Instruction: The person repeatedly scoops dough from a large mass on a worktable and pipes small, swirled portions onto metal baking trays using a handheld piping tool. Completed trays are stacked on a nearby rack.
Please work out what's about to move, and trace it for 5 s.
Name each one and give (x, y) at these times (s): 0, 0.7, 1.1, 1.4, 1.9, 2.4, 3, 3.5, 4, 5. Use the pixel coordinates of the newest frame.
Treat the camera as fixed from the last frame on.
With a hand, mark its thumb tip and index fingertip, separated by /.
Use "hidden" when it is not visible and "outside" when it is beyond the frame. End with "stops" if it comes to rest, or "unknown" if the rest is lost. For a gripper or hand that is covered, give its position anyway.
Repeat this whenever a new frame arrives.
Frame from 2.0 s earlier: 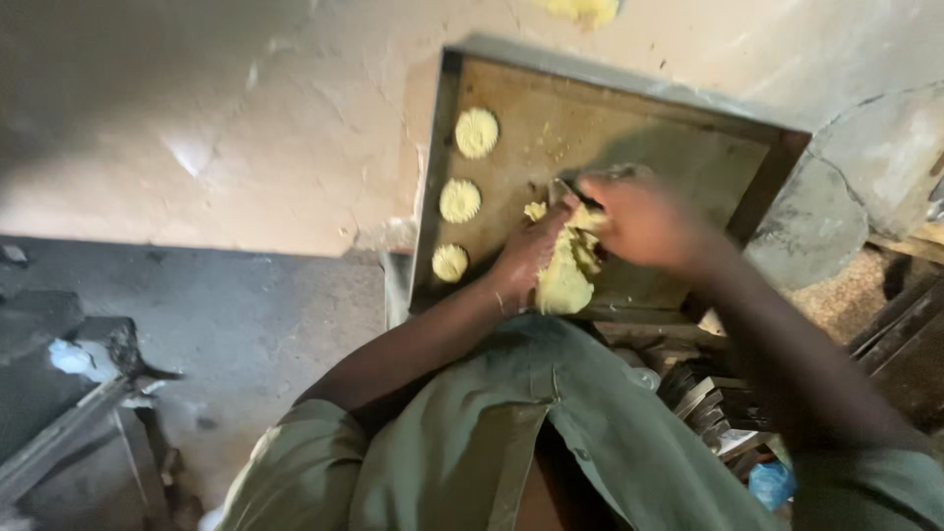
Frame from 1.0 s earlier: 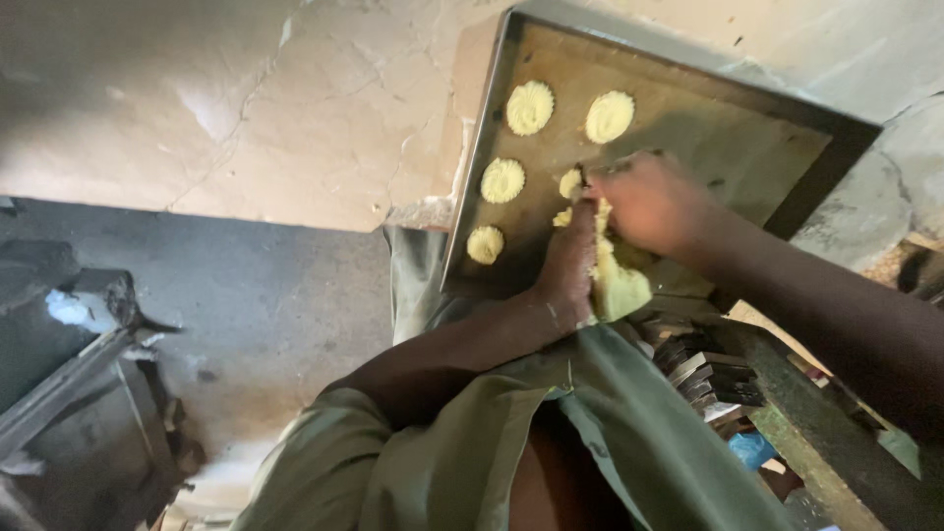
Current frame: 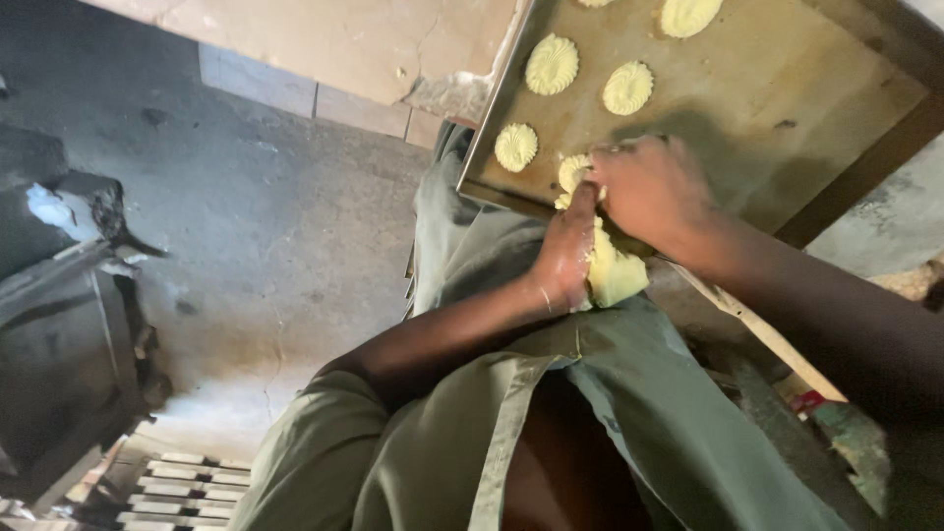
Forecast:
metal piping nozzle: (593, 177) (701, 166) (729, 172) (753, 185) outside (717, 117) (754, 71) (690, 128) (648, 172) (750, 157)
handful of yellow dough: (614, 268) (703, 272) (701, 288) (694, 262) (938, 169) (694, 192) (754, 169) (686, 215) (656, 249) (713, 223)
left hand: (586, 186)/(618, 195) (707, 182)/(730, 197) (729, 238)/(722, 183) (763, 220)/(752, 205) outside (730, 126)/(727, 147) (762, 66)/(786, 81) (695, 131)/(714, 148) (652, 179)/(663, 196) (740, 164)/(750, 184)
right hand: (592, 190)/(598, 177) (714, 315)/(800, 241) (756, 324)/(787, 249) (819, 299)/(808, 241) outside (738, 163)/(750, 126) (766, 98)/(770, 69) (715, 152)/(695, 132) (685, 207)/(674, 177) (801, 241)/(851, 188)

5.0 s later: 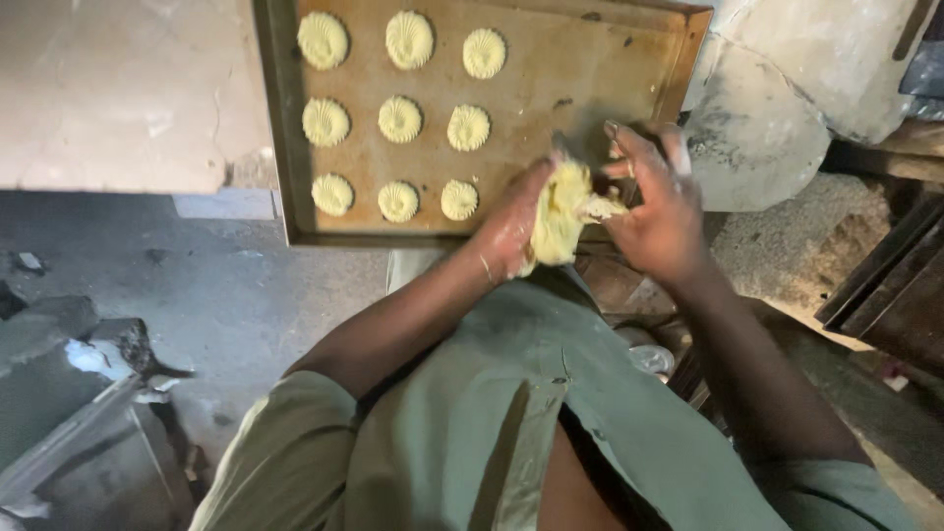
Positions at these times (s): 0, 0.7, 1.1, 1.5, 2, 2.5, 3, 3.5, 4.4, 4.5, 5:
metal piping nozzle: (562, 148) (587, 86) (560, 137) (548, 180) (536, 201) (551, 166) (532, 151) (505, 129) (469, 133) (433, 139) (410, 108)
handful of yellow dough: (559, 214) (613, 172) (586, 203) (565, 250) (563, 272) (576, 237) (605, 310) (503, 201) (470, 201) (448, 204) (443, 168)
left hand: (552, 157)/(579, 170) (581, 90)/(613, 105) (565, 147)/(589, 164) (554, 185)/(574, 206) (535, 213)/(562, 215) (561, 182)/(571, 177) (627, 251)/(655, 260) (491, 136)/(528, 146) (470, 144)/(500, 159) (451, 159)/(470, 155) (414, 107)/(469, 118)
right hand: (608, 207)/(613, 149) (602, 109)/(602, 89) (583, 155)/(587, 149) (572, 196)/(561, 168) (536, 210)/(545, 201) (580, 291)/(603, 204) (603, 300)/(647, 190) (538, 195)/(541, 185) (678, 146)/(749, 102) (658, 134)/(751, 82) (526, 189)/(523, 104)

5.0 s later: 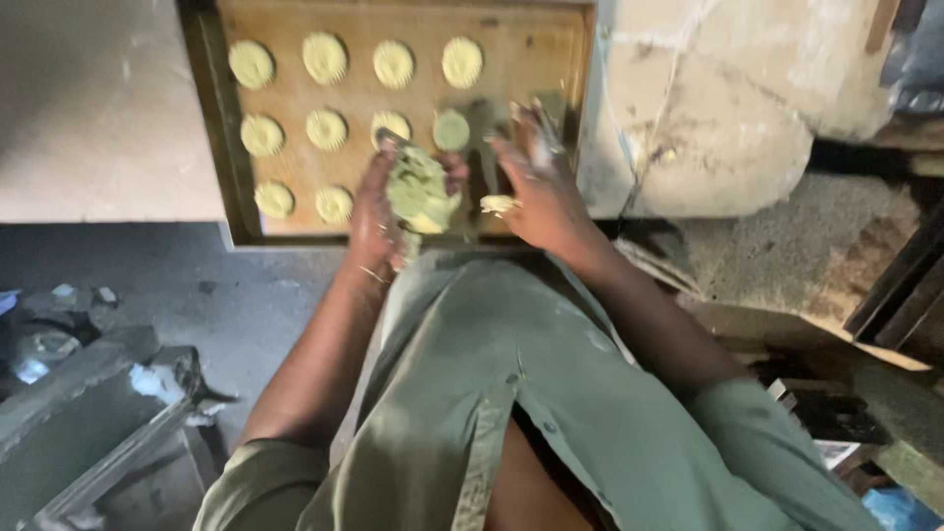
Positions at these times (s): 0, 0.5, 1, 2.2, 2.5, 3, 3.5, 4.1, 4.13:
metal piping nozzle: (388, 142) (536, 153) (567, 113) (549, 195) (551, 223) (537, 217) (555, 177) hidden hidden
handful of yellow dough: (420, 192) (535, 197) (584, 170) (559, 248) (560, 276) (565, 282) (576, 241) (510, 269) (499, 273)
left hand: (388, 140)/(444, 147) (534, 143)/(563, 162) (581, 119)/(596, 135) (552, 195)/(576, 206) (565, 219)/(578, 234) (542, 223)/(567, 218) (560, 190)/(581, 187) (531, 225)/(545, 247) (517, 225)/(531, 247)
right hand: (503, 208)/(492, 131) (558, 170)/(571, 118) (601, 127)/(600, 110) (565, 211)/(559, 185) (573, 255)/(568, 226) (544, 223)/(550, 213) (576, 278)/(595, 185) (513, 285)/(526, 167) (500, 272)/(507, 157)

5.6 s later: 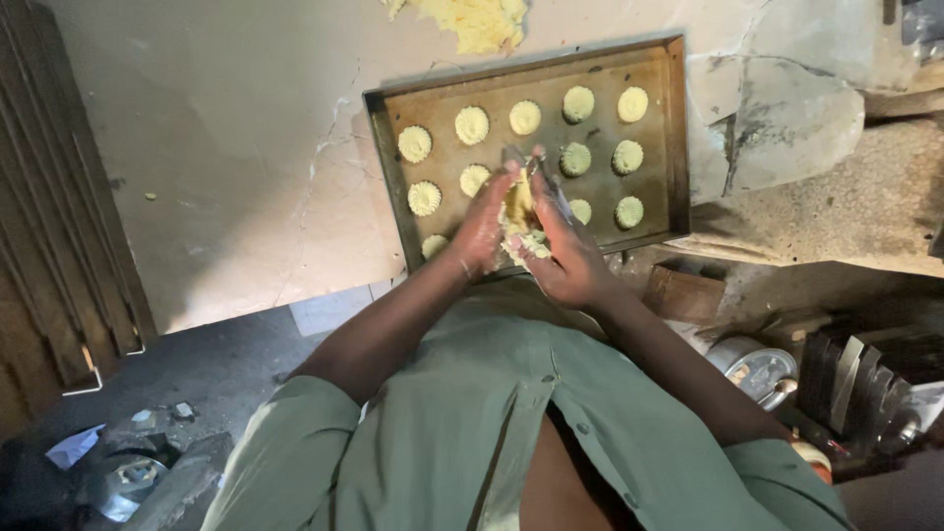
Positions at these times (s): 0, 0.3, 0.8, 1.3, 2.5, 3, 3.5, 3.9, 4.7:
metal baking tray: (534, 159) (534, 159) (534, 159) (534, 159) (627, 397) (633, 483) (655, 462) hidden hidden
metal piping nozzle: (513, 156) (581, 195) (632, 166) (629, 185) (615, 275) (637, 327) (674, 355) (478, 278) (187, 322)
handful of yellow dough: (518, 209) (565, 238) (631, 212) (645, 219) (583, 295) (611, 352) (657, 387) (473, 330) (235, 352)
left hand: (507, 170)/(532, 179) (576, 211)/(579, 215) (648, 177)/(622, 157) (640, 178)/(646, 183) (612, 257)/(612, 300) (635, 348)/(621, 324) (681, 379)/(652, 374) (483, 306)/(504, 292) (200, 337)/(217, 311)
right hand: (516, 238)/(537, 162) (584, 260)/(596, 163) (690, 174)/(692, 160) (659, 181)/(648, 114) (593, 497)/(594, 487) (617, 435)/(625, 414) (633, 358)/(620, 355) (574, 248)/(561, 244) outside

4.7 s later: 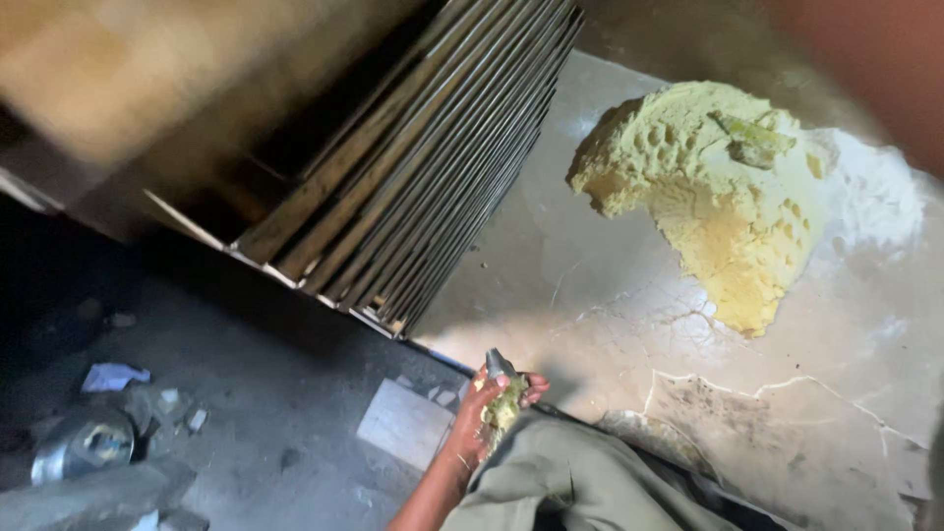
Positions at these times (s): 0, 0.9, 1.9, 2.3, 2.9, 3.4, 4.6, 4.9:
metal baking tray: (162, 74) hidden (774, 448) stops
metal piping nozzle: (497, 364) (639, 446) (740, 434) (715, 427) (707, 398) (707, 436) (698, 485) (678, 468)
handful of yellow dough: (504, 404) (654, 494) (742, 477) (730, 468) (748, 447) (742, 485) outside (723, 512)
left hand: (505, 378)/(511, 372) (639, 465)/(657, 447) (731, 435)/(751, 448) (724, 431)/(738, 441) (709, 399)/(730, 408) (715, 439)/(732, 449) (707, 478)/(726, 492) (689, 466)/(705, 478)

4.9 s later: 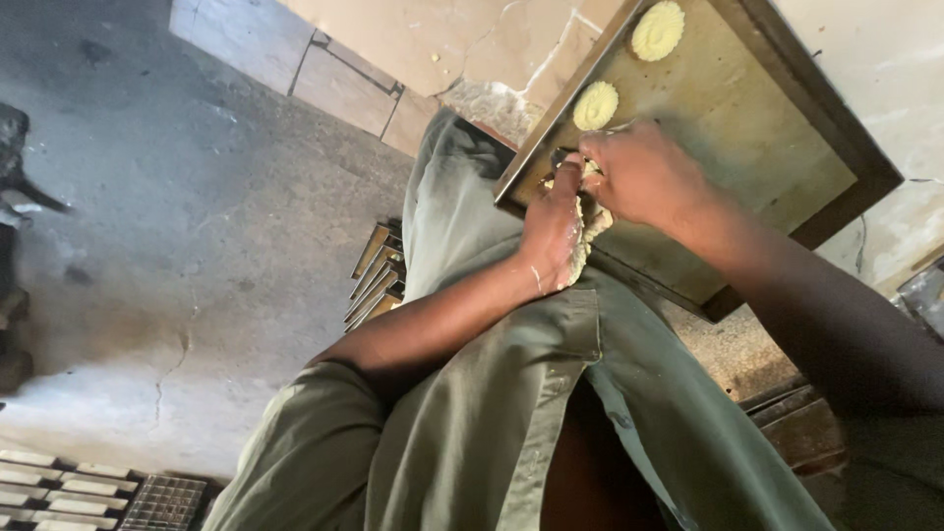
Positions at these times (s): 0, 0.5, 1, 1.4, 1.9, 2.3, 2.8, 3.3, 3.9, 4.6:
metal baking tray: (701, 133) (701, 133) (701, 133) (701, 133) (701, 133) (675, 152) (854, 224) stops
metal piping nozzle: (563, 161) (658, 202) (700, 230) (687, 202) (584, 146) (529, 26) (714, 53) (623, 95) (458, 100) (346, 54)
handful of yellow dough: (590, 221) (636, 257) (668, 274) (664, 247) (535, 191) (498, 106) (688, 129) (628, 157) (469, 181) (380, 140)
left hand: (577, 162)/(592, 176) (657, 215)/(663, 232) (695, 239)/(696, 262) (688, 220)/(685, 229) (579, 141)/(571, 178) (531, 37)/(526, 72) (722, 66)/(691, 100) (629, 109)/(627, 136) (463, 125)/(478, 144) (352, 70)/(390, 98)
right hand: (589, 193)/(591, 161) (660, 247)/(702, 129) (732, 281)/(721, 249) (726, 312)/(768, 253) (706, 204)/(759, 153) (761, 260)/(784, 264) outside outside outside outside

